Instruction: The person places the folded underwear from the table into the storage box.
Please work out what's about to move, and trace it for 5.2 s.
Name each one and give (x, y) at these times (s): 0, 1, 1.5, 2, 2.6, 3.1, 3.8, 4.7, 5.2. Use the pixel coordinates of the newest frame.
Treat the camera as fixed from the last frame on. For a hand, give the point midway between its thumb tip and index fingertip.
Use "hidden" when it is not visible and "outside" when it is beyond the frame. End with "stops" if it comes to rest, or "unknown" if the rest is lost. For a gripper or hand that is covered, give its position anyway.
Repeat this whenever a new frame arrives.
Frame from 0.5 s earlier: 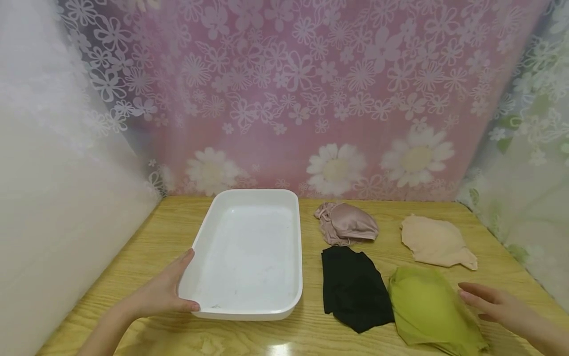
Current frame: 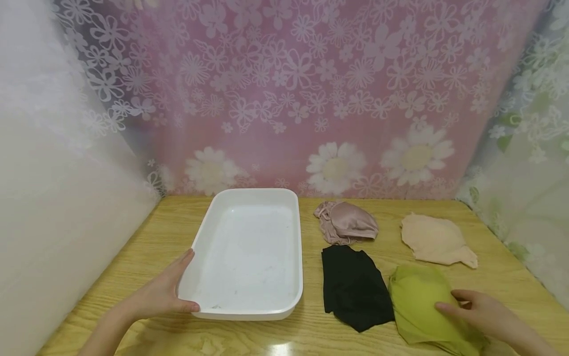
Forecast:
lime green folded bra: (430, 306) (415, 304) (418, 286) (381, 251) (326, 199) (271, 191) (250, 218) (249, 225) (249, 225)
right hand: (450, 296) (436, 299) (450, 281) unknown

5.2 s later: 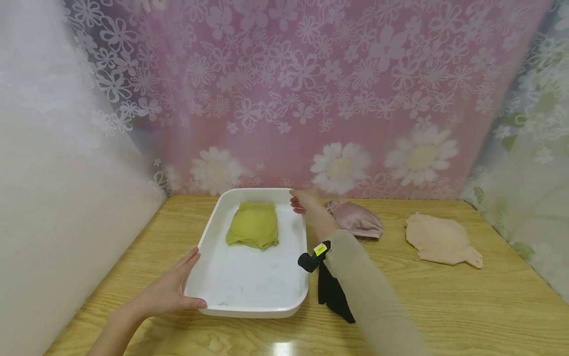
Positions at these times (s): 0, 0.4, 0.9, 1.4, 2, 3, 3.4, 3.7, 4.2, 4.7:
black folded underwear: (333, 292) (333, 292) (333, 292) (333, 292) (357, 285) (345, 282) (344, 277) (349, 270) (345, 238) (302, 225)

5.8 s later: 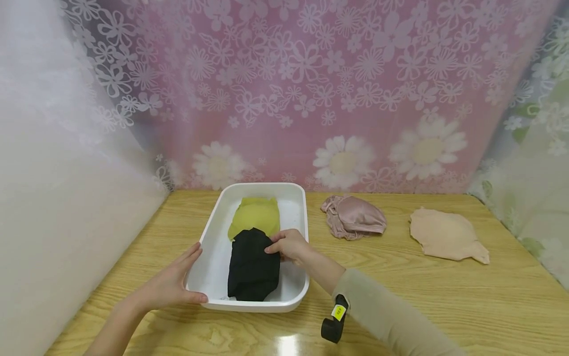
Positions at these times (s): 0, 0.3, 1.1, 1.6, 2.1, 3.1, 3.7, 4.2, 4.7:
right hand: (273, 247) (274, 250) (301, 231) (351, 207) (379, 196) (386, 200) (375, 214) (373, 220) unknown

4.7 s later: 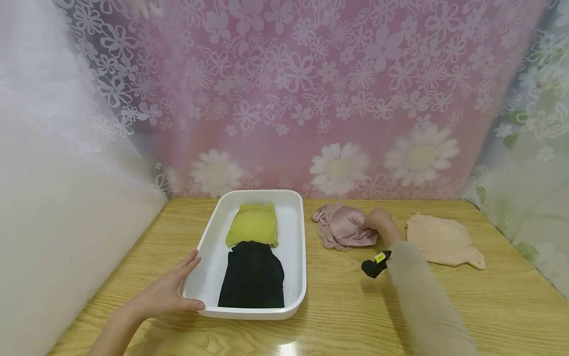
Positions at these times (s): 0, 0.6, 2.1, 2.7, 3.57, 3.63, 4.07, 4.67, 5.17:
pink satin folded bra: (344, 224) (340, 226) (294, 155) (259, 182) (258, 202) (255, 202) (241, 197) (255, 219) (253, 218)

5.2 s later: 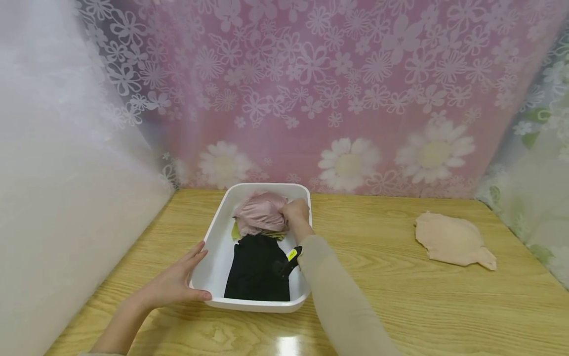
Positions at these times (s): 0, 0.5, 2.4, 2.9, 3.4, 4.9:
right hand: (289, 211) (295, 195) (470, 206) unknown

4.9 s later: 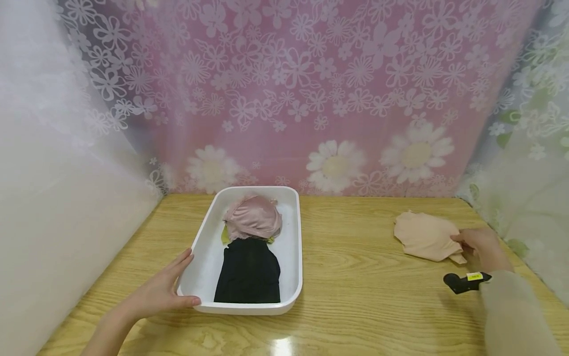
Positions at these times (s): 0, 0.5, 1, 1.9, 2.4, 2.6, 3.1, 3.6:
beige folded bra: (428, 235) (407, 218) (381, 197) (268, 216) (246, 253) (245, 261) (243, 266) hidden

